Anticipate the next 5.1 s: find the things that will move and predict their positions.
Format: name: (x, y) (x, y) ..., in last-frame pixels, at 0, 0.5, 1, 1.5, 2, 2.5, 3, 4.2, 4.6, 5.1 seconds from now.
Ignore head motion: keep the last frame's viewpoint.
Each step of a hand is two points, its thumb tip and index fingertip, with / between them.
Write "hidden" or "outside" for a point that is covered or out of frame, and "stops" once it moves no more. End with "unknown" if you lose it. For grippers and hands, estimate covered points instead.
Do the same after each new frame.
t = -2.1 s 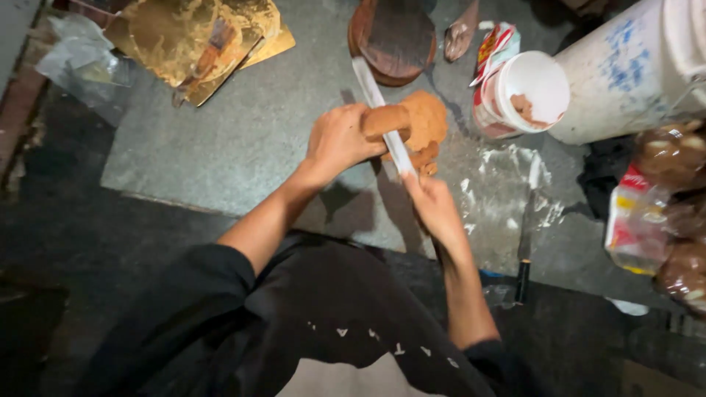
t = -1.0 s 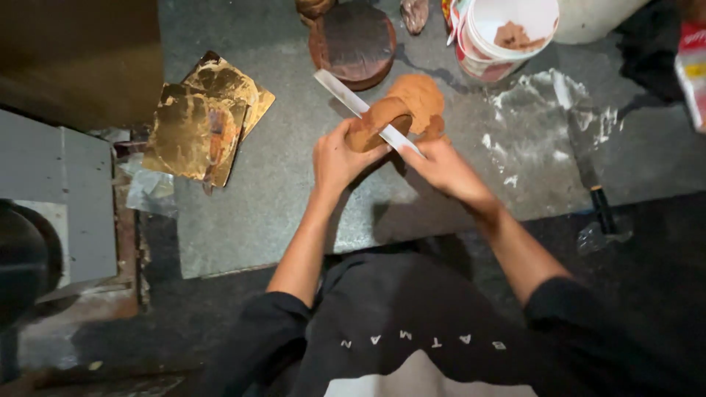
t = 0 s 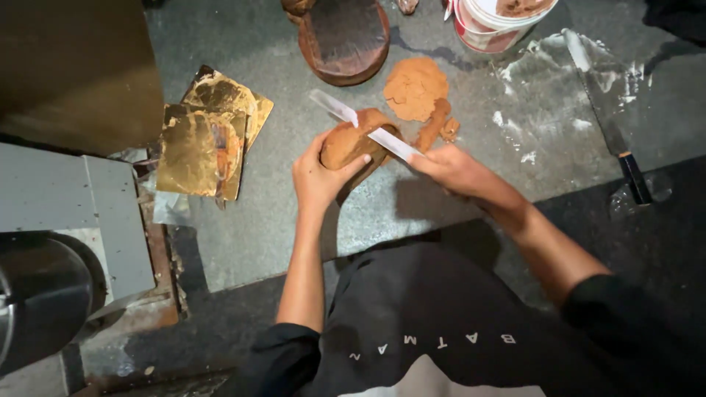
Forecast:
round golden sponge cake: (357, 143) (362, 142) (363, 140) (362, 138) (344, 156) (338, 156) (338, 152) (342, 150) (345, 150) (348, 147)
long serrated cake knife: (390, 142) (379, 137) (376, 142) (377, 148) (382, 139) (378, 139) (379, 142) (380, 145) (380, 152) (374, 151)
right hand: (410, 155)/(434, 180) (396, 152)/(415, 171) (392, 156)/(402, 165) (395, 161)/(418, 180) (404, 158)/(416, 179) (408, 158)/(426, 181) (406, 159)/(429, 181) (404, 161)/(423, 183) (405, 170)/(427, 193) (393, 167)/(408, 190)

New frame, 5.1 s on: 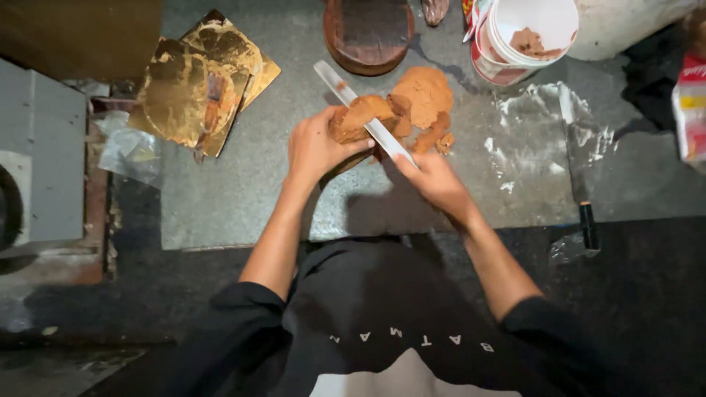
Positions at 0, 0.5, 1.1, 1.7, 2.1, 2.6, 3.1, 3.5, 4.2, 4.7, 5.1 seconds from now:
round golden sponge cake: (360, 126) (354, 127) (360, 120) (368, 124) (339, 144) (339, 153) (350, 153) (352, 151) (346, 152) (350, 146) (347, 140)
long serrated cake knife: (383, 137) (379, 135) (375, 128) (374, 133) (395, 145) (382, 154) (378, 158) (369, 159) (370, 160) (368, 151) (360, 142)
left hand: (372, 144)/(347, 112) (362, 141)/(336, 110) (364, 130)/(338, 102) (371, 138)/(348, 113) (345, 139)/(319, 120) (347, 150)/(320, 128) (359, 157)/(331, 133) (359, 158)/(332, 134) (352, 159)/(324, 134) (361, 159)/(336, 133) (363, 152)/(337, 129)
right hand: (398, 157)/(406, 183) (395, 155)/(400, 176) (389, 150)/(399, 165) (385, 152)/(383, 160) (412, 161)/(428, 190) (400, 172)/(417, 200) (393, 177)/(408, 200) (388, 182)/(402, 199) (387, 175)/(402, 199) (380, 166)/(395, 194) (377, 161)/(385, 186)

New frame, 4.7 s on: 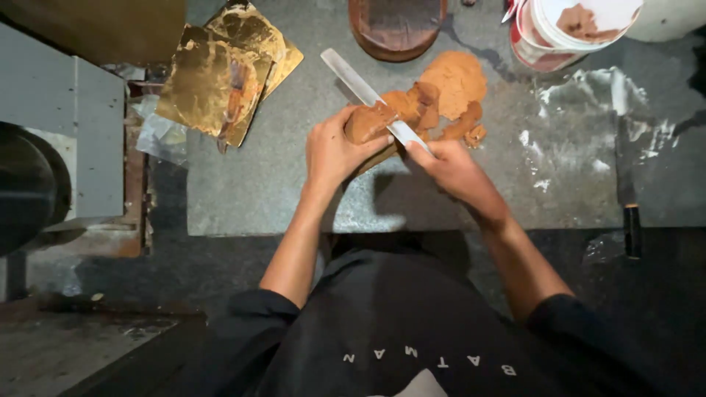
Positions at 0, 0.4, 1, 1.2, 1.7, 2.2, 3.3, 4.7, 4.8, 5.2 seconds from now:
round golden sponge cake: (379, 124) (377, 116) (374, 124) (374, 114) (378, 120) (378, 117) (385, 109) (393, 112) (388, 109) (385, 106)
long serrated cake knife: (399, 129) (390, 119) (400, 119) (406, 111) (412, 121) (409, 127) (405, 106) (393, 114) (401, 115) (416, 121)
left hand: (391, 138)/(365, 109) (394, 130)/(366, 104) (390, 150)/(362, 102) (384, 138)/(353, 96) (390, 135)/(367, 99) (392, 132)/(368, 99) (389, 127)/(362, 97) (401, 133)/(377, 104) (397, 124)/(369, 96) (397, 125)/(369, 96)
right hand: (412, 145)/(427, 176) (408, 140)/(416, 168) (414, 140)/(434, 170) (427, 141)/(441, 172) (429, 146)/(443, 175) (424, 151)/(440, 180) (421, 132)/(430, 163) (416, 142)/(437, 169) (421, 138)/(440, 167) (433, 150)/(451, 178)

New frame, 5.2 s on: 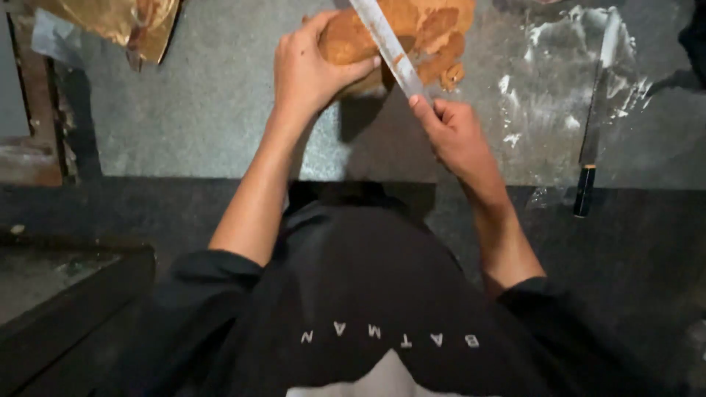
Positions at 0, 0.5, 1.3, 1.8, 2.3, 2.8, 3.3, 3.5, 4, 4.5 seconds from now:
round golden sponge cake: (362, 40) (370, 53) (359, 75) (368, 66) (370, 69) (312, 77) (263, 110) (272, 107) (259, 110) (244, 116)
long serrated cake knife: (399, 64) (393, 74) (376, 75) (393, 67) (426, 63) (447, 82) (388, 111) (368, 121) (400, 96) (367, 99)
left hand: (375, 68)/(343, 23) (378, 68)/(346, 29) (375, 99)/(339, 35) (382, 84)/(349, 38) (374, 84)/(340, 29) (281, 82)/(270, 48) (203, 119)/(227, 72) (248, 108)/(234, 67) (228, 106)/(206, 86) (312, 99)/(276, 61)
right hand: (416, 104)/(431, 139) (407, 107)/(425, 135) (394, 99)/(405, 136) (407, 103)/(419, 136) (437, 92)/(444, 136) (429, 116)/(447, 103) (344, 159)/(352, 154) (382, 130)/(384, 122) (410, 136)/(417, 130) (389, 137)/(392, 120)

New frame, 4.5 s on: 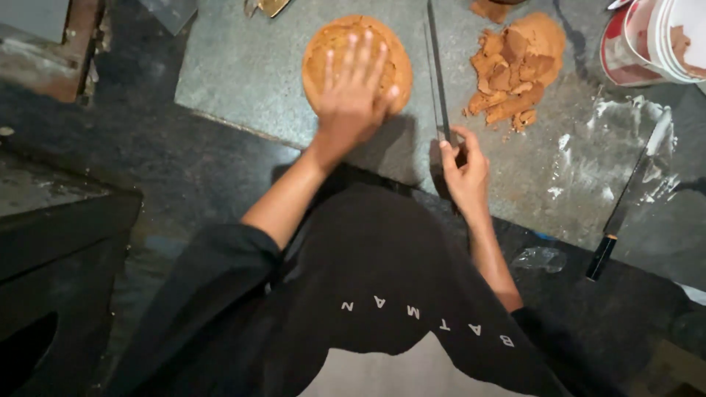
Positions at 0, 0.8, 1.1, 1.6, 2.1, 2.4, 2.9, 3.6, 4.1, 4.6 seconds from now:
round golden sponge cake: (357, 68) (347, 66) (311, 66) (244, 17) stops
long serrated cake knife: (440, 101) (428, 62) (382, 26) (412, 42) (528, 115) (514, 127) (495, 74) (536, 66) stops
round cake with dark brown crust: outside outside outside outside outside outside outside (451, 68) stops
dark thin plastic liner: outside outside outside outside outside outside outside (501, 61) stops
left hand: (393, 84)/(377, 38) (289, 52)/(281, 41) (267, 55)/(272, 53) (272, 8)/outside outside outside outside (442, 134)/(426, 63) (440, 142)/(434, 67) (440, 140)/(436, 66)
right hand: (445, 143)/(452, 129) (421, 112)/(434, 104) (372, 79)/(383, 64) (411, 100)/(424, 78) (496, 148)/(510, 145) (485, 170)/(500, 165) (475, 120)/(495, 106) (489, 84)/(496, 81) (484, 84)/(492, 86) (485, 89)/(500, 89)

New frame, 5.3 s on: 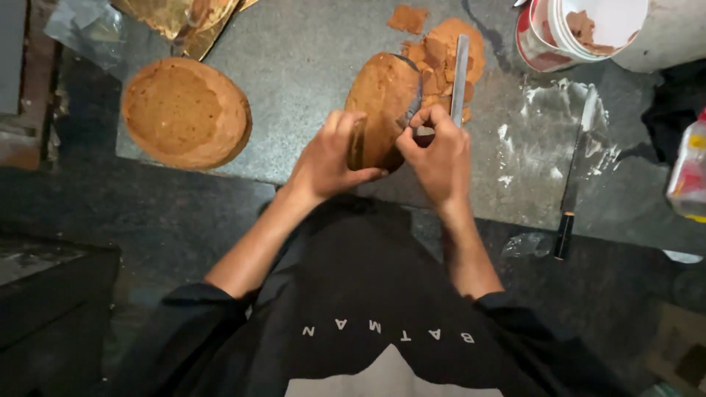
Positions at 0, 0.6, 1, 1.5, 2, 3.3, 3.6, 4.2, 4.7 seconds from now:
round cake with dark brown crust: (383, 112) (382, 116) (377, 115) (348, 84) (325, 90) (345, 102) (338, 100) (339, 114) (339, 114)
dark thin plastic liner: (415, 104) (422, 105) (417, 95) (377, 77) (332, 76) (351, 93) (333, 99) (314, 125) (324, 116)
left hand: (380, 176)/(362, 114) (376, 178)/(363, 115) (380, 166)/(353, 103) (338, 102)/(316, 68) (302, 96)/(298, 86) (319, 99)/(323, 92) (314, 103)/(320, 98) (312, 120)/(312, 110) (314, 120)/(314, 112)
right hand: (406, 127)/(417, 124) (415, 131)/(422, 135) (433, 122)/(426, 128) (432, 127)/(421, 119) (450, 126)/(449, 121) (371, 150)/(376, 143) (374, 148)/(380, 142) (383, 138)/(384, 133) (359, 177)/(356, 162)

